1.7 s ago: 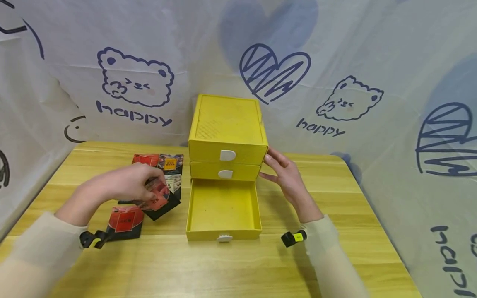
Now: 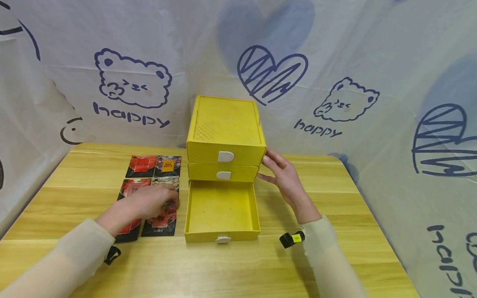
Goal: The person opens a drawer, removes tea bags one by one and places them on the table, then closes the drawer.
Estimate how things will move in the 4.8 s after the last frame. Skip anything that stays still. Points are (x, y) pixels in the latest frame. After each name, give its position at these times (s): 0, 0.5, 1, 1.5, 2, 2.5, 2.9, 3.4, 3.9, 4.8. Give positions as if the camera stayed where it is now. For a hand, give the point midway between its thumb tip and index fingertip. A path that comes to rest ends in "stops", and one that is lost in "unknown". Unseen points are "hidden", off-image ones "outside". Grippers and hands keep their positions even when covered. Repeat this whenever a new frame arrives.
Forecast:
yellow drawer with white handle: (222, 214) (222, 214) (222, 214) (222, 214) (222, 214) (222, 214) (222, 212) (222, 210) (221, 204) (220, 197)
left hand: (173, 206) (175, 204) (177, 197) (198, 194) (226, 221) (232, 241) (229, 238) (228, 231) (226, 222) (223, 208)

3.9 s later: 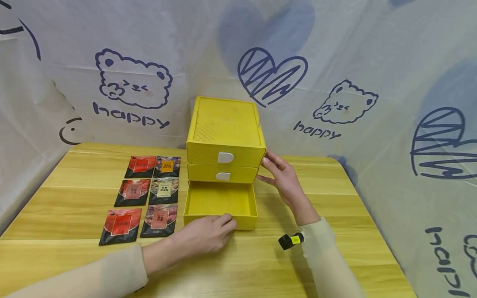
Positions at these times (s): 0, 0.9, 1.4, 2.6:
yellow drawer with white handle: (221, 205) (219, 198) (220, 193) (219, 188)
left hand: (225, 223) (222, 209) (222, 200) (223, 192)

